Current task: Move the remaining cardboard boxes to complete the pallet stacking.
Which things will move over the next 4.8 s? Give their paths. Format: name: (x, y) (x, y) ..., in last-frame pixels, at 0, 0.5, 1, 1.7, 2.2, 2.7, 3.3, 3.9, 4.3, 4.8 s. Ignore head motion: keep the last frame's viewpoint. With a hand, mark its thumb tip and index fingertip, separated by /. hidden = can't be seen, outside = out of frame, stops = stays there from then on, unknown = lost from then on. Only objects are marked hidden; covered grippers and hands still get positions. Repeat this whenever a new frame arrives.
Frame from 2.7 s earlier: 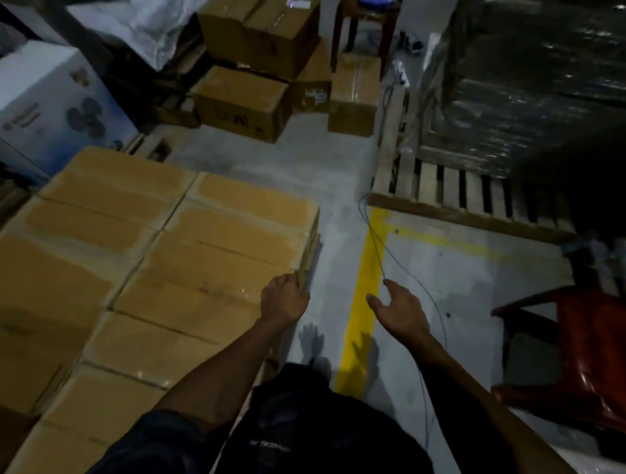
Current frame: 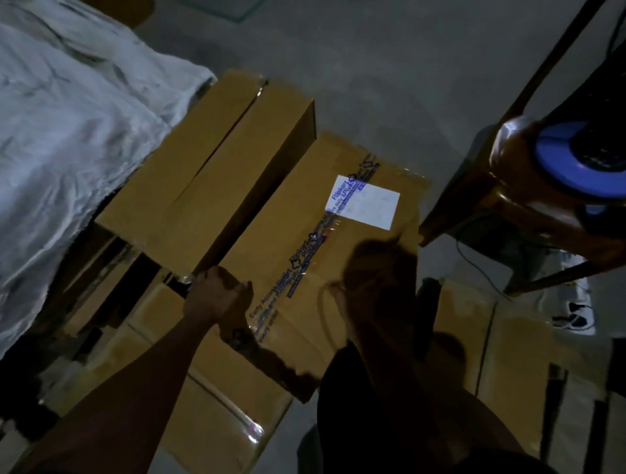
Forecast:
cardboard box with white label and blue printed tape: (318, 264) (318, 264) (317, 292) hidden hidden hidden hidden hidden hidden hidden
left hand: (248, 280)/(216, 274) (281, 239)/(246, 234) (264, 247)/(217, 251) unknown

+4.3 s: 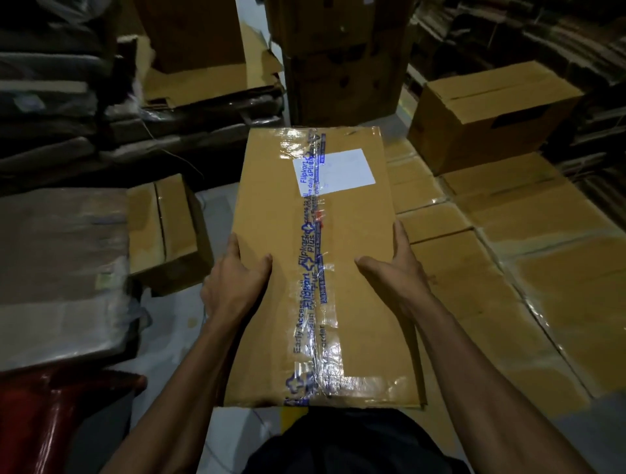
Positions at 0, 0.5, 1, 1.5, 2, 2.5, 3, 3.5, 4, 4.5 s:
cardboard box with white label and blue printed tape: (318, 266) (312, 166) (316, 118) (346, 119) (356, 115) (345, 97) (359, 95) (398, 126) (448, 153) (449, 164)
left hand: (268, 252)/(232, 228) (276, 146)/(255, 132) (297, 96)/(292, 85) (336, 96)/(335, 84) (350, 90)/(341, 91) (343, 72)/(341, 73) (356, 72)/(355, 69) (399, 99)/(392, 101) (438, 134)/(428, 130) (437, 146)/(430, 143)
right hand: (355, 255)/(399, 218) (342, 159)/(386, 138) (337, 115)/(386, 110) (361, 114)/(412, 126) (369, 108)/(396, 140) (356, 101)/(375, 128) (367, 104)/(383, 128) (412, 132)/(426, 166) (460, 165)/(470, 185) (459, 175)/(470, 196)

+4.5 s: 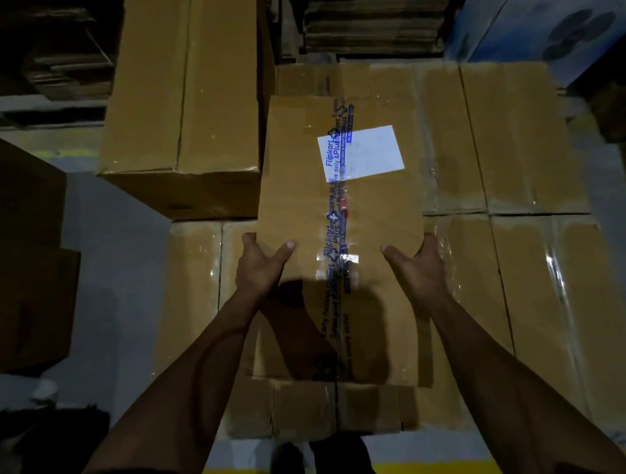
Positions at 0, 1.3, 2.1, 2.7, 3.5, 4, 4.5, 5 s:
cardboard box with white label and blue printed tape: (338, 237) (342, 226) (340, 115) (332, 95) stops
left hand: (294, 241)/(263, 237) (285, 318)/(266, 295) (295, 179)/(266, 169) (292, 139)/(247, 119) (302, 179)/(266, 127) (275, 185)/(267, 129) (275, 180)/(267, 128) (278, 182)/(268, 134)
right hand: (382, 244)/(410, 237) (405, 317)/(415, 303) (408, 178)/(411, 173) (394, 134)/(396, 138) (388, 137)/(390, 138) (388, 135)/(390, 138) (387, 133)/(391, 138) (387, 139)/(390, 141)

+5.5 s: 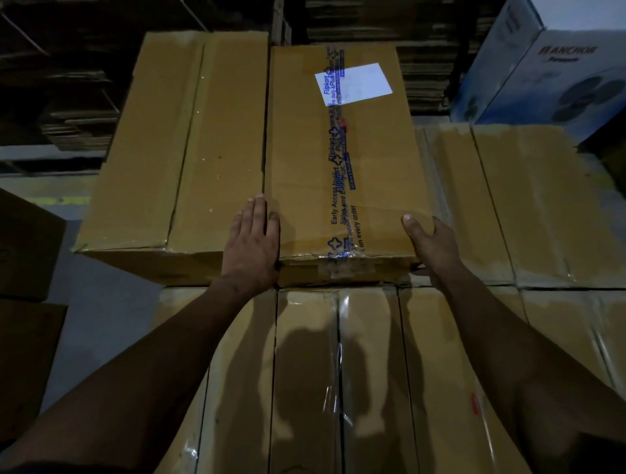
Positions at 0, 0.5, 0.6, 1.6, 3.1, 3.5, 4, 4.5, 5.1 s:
left hand: (279, 263)/(272, 207) (277, 345)/(266, 298) (277, 411)/(267, 357) outside outside outside outside outside outside
right hand: (404, 209)/(409, 215) (436, 367)/(454, 354) (449, 448)/(465, 423) unknown

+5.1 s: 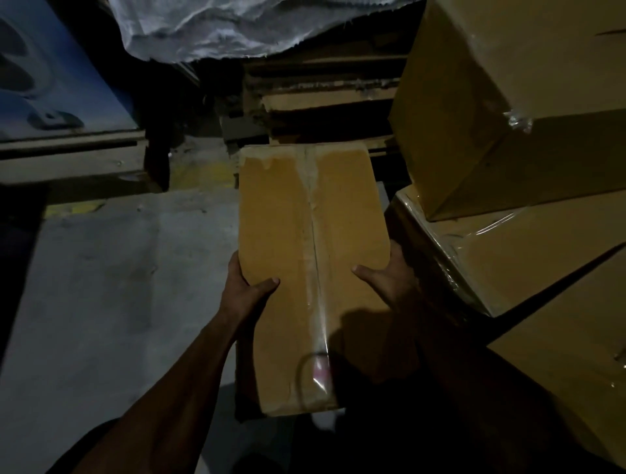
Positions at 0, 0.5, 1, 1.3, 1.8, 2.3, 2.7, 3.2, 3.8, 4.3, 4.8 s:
cardboard box with clear tape and pink sticker: (315, 279) (303, 277) hidden hidden hidden hidden hidden hidden hidden hidden hidden
left hand: (282, 279)/(249, 252) (208, 262)/(160, 223) unknown
right hand: (350, 267)/(383, 242) (350, 242)/(403, 204) unknown

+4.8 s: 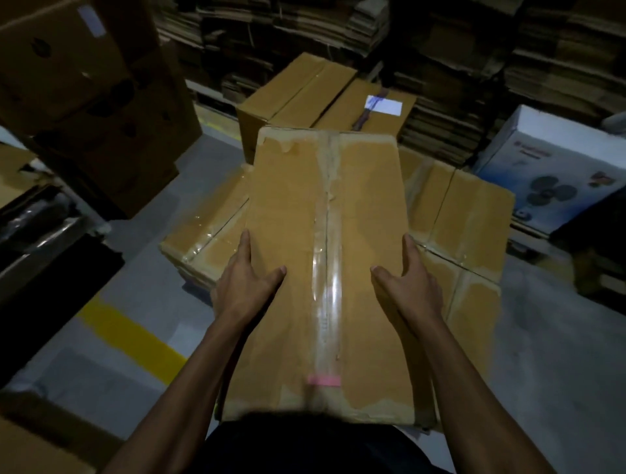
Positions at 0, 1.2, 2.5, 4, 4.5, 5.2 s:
cardboard box with clear tape and pink sticker: (328, 276) (338, 254) (410, 240) (427, 167) (427, 165) (429, 160)
left hand: (283, 264)/(239, 226) (303, 228)/(287, 182) (388, 217)/(373, 189) (405, 157)/(394, 139) (405, 160)/(393, 141) (374, 192)/(384, 163)
right hand: (377, 262)/(412, 231) (389, 271)/(443, 263) (447, 248)/(481, 245) (454, 168)/(468, 163) (449, 175)/(463, 170) (429, 209)/(445, 197)

